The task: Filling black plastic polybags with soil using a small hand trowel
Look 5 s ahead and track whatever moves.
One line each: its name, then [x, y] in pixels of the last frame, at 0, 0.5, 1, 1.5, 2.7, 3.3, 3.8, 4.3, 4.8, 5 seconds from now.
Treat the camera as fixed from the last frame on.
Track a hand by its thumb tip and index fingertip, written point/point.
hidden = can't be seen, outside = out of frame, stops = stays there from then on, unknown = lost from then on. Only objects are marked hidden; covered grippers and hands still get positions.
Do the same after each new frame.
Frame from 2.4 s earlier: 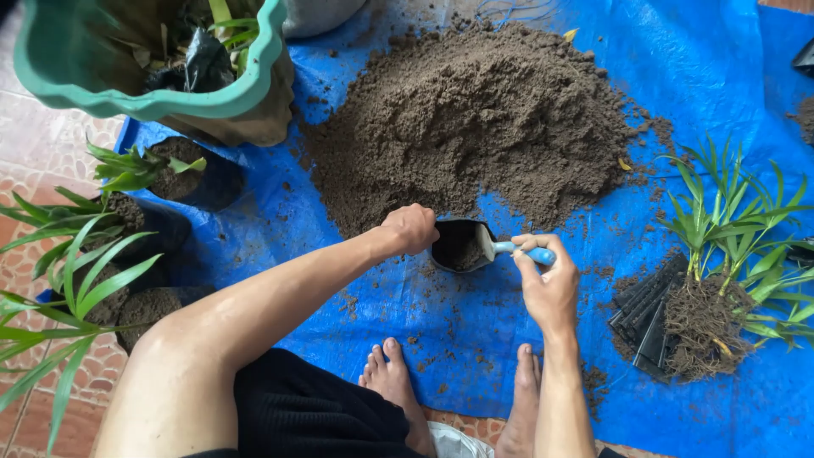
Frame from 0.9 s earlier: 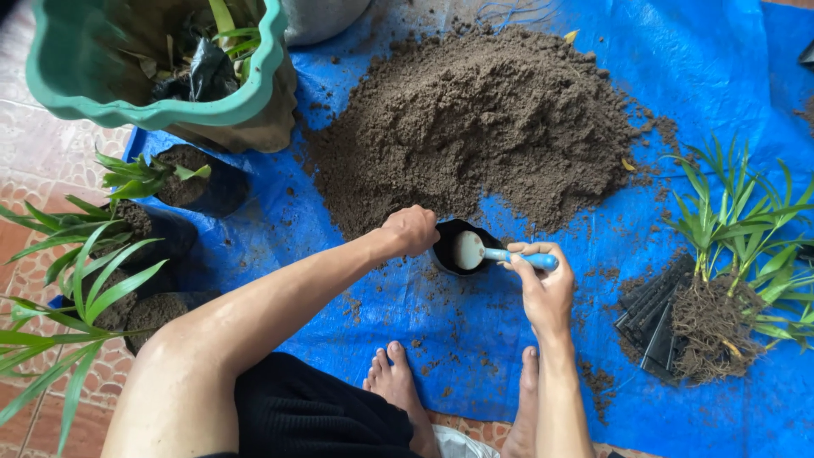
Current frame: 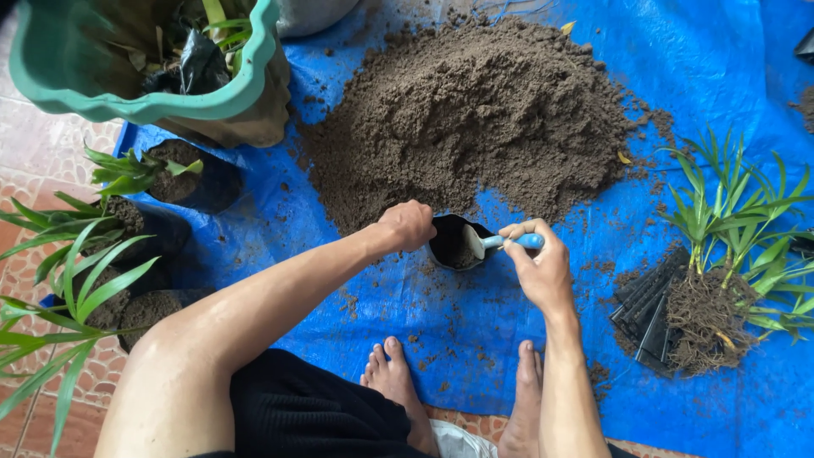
small trowel with light blue handle: [496, 240] [496, 240] [485, 261] [470, 265] [472, 262] [497, 253] [486, 248] [488, 245] [488, 270] [486, 268]
left hand: [432, 232]/[416, 231] [434, 234]/[416, 238] [432, 233]/[415, 239] [431, 227]/[410, 233] [432, 229]/[411, 237] [436, 231]/[417, 237] [435, 246]/[414, 248] [435, 246]/[416, 245] [433, 239]/[415, 241] [434, 245]/[418, 238]
right hand: [506, 244]/[510, 241] [507, 244]/[509, 241] [487, 270]/[497, 264] [466, 277]/[466, 271] [474, 279]/[471, 271] [501, 260]/[500, 253] [495, 256]/[495, 245] [498, 251]/[494, 238] [481, 283]/[484, 272] [478, 276]/[484, 271]

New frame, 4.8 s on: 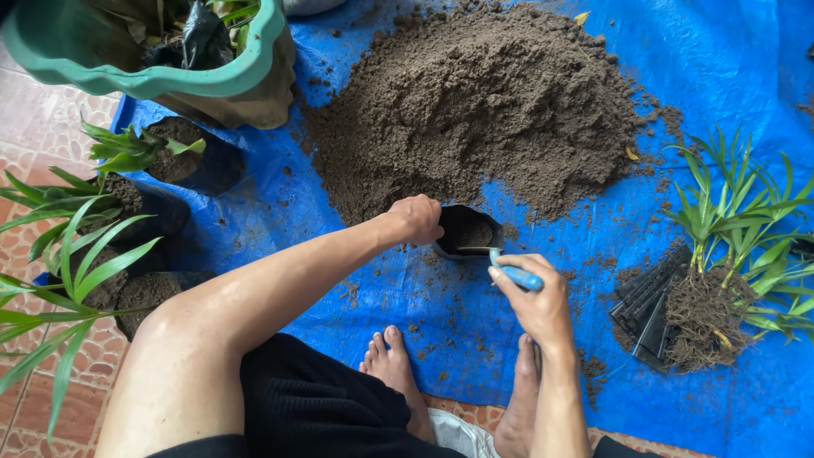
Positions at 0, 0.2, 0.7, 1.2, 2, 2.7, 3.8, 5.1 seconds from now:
small trowel with light blue handle: [499, 261] [496, 259] [488, 259] [489, 260] [489, 258] [495, 231] [505, 234] [498, 255]
left hand: [440, 229]/[421, 231] [441, 235]/[424, 229] [440, 234]/[424, 229] [441, 231]/[423, 230] [438, 233]/[422, 232] [442, 253]/[427, 262] [449, 242]/[437, 260] [439, 228]/[433, 248]
right hand: [491, 274]/[494, 262] [488, 267]/[493, 262] [474, 270]/[480, 265] [474, 271]/[480, 268] [475, 273]/[479, 265] [506, 238]/[507, 232] [518, 239]/[535, 229] [506, 267]/[513, 264]

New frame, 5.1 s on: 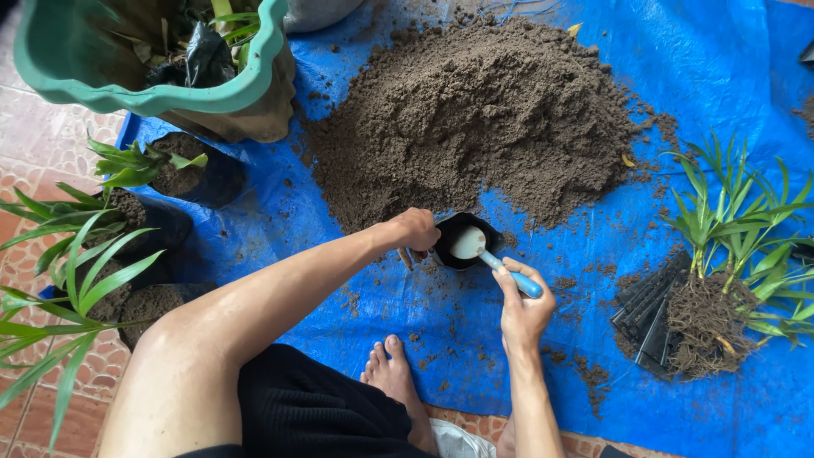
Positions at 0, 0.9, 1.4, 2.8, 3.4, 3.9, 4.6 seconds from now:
small trowel with light blue handle: [491, 260] [499, 258] [492, 249] [483, 238] [475, 243] [479, 230] [484, 242]
left hand: [433, 234]/[428, 253] [431, 234]/[421, 252] [434, 240]/[413, 248] [429, 254]/[413, 264] [435, 267]/[425, 277] [433, 270]/[425, 279] [433, 248]/[423, 269]
right hand: [499, 271]/[506, 268] [509, 263]/[516, 260] [506, 247]/[511, 236] [484, 243]/[475, 238] [478, 247]/[468, 244] [488, 228]/[486, 221] [498, 231]/[500, 223]

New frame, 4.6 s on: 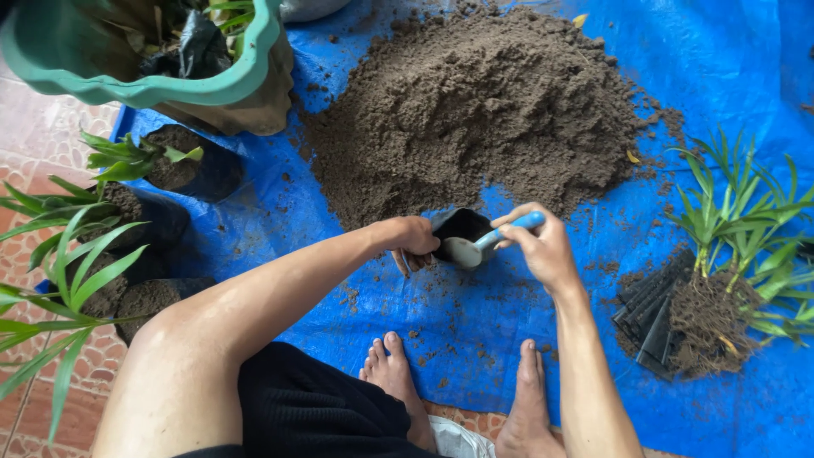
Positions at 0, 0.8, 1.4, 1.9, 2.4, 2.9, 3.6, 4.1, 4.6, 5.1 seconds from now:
small trowel with light blue handle: [488, 239] [498, 244] [488, 256] [506, 257] [499, 256] [491, 243] [480, 238] [479, 232] [478, 228] [496, 234]
left hand: [436, 245]/[425, 265] [436, 243]/[425, 263] [429, 216]/[423, 227] [431, 219]/[423, 224] [431, 227]/[419, 223] [433, 233]/[420, 230] [439, 258]/[424, 265] [438, 263]/[428, 270] [439, 265]/[429, 272] [448, 252]/[428, 256]
right hand: [502, 228]/[505, 220] [515, 241]/[524, 238] [494, 265]/[503, 262] [517, 264]/[524, 264] [511, 260]/[521, 251] [504, 245]/[505, 236] [493, 238]/[485, 243] [490, 231]/[481, 235] [483, 216]/[478, 209] [511, 226]/[513, 218]

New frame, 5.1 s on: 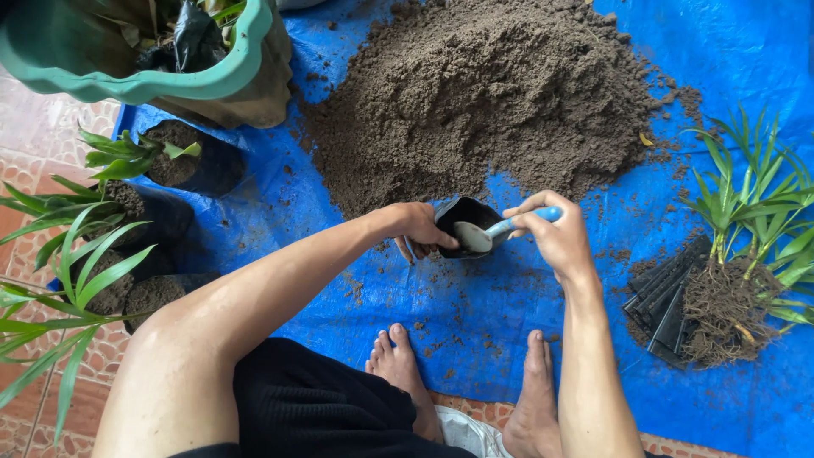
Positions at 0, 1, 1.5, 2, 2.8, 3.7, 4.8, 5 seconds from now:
small trowel with light blue handle: [499, 229] [502, 250] [503, 251] [512, 249] [502, 246] [489, 257] [491, 253] [484, 256]
left hand: [451, 247]/[430, 252] [431, 223]/[417, 243] [431, 228]/[419, 249] [441, 236]/[426, 254] [439, 243]/[430, 257] [446, 216]/[428, 225] [435, 209]/[432, 209] [431, 215]/[427, 227]
right hand: [514, 220]/[517, 212] [522, 250]/[528, 250] [522, 254]/[532, 255] [531, 251]/[537, 249] [518, 253]/[520, 245] [491, 278]/[487, 269] [483, 270]/[484, 263] [474, 276]/[474, 268]

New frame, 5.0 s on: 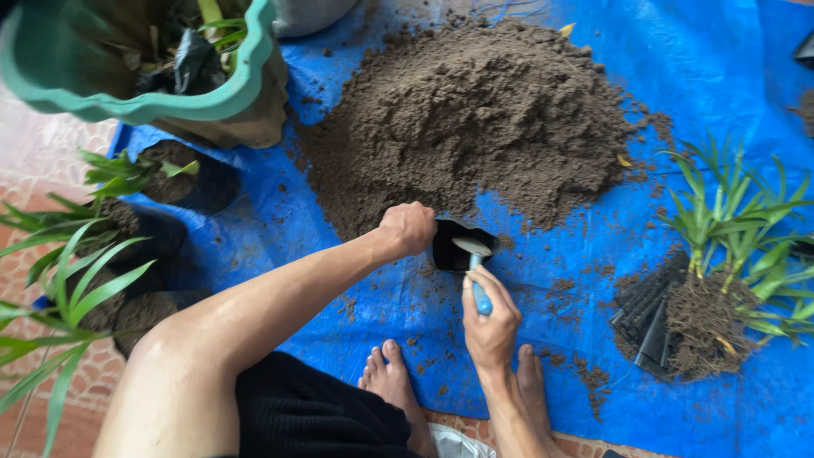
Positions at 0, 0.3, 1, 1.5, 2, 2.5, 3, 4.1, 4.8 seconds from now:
small trowel with light blue handle: [476, 263] [475, 261] [493, 253] [489, 241] [474, 243] [486, 236] [473, 226] [489, 244] [497, 250]
left hand: [423, 224]/[419, 236] [428, 208]/[419, 211] [433, 251]/[416, 256] [431, 254]/[416, 262] [430, 262]/[418, 270] [436, 259]/[424, 272] [437, 268]/[432, 282] [432, 252]/[425, 272] [434, 251]/[428, 270]
right hand: [466, 283]/[466, 275] [465, 282]/[467, 273] [511, 265]/[510, 259] [506, 243]/[501, 233] [487, 247]/[487, 237] [498, 238]/[490, 228] [482, 223]/[472, 211] [501, 250]/[503, 243] [509, 258]/[515, 251]

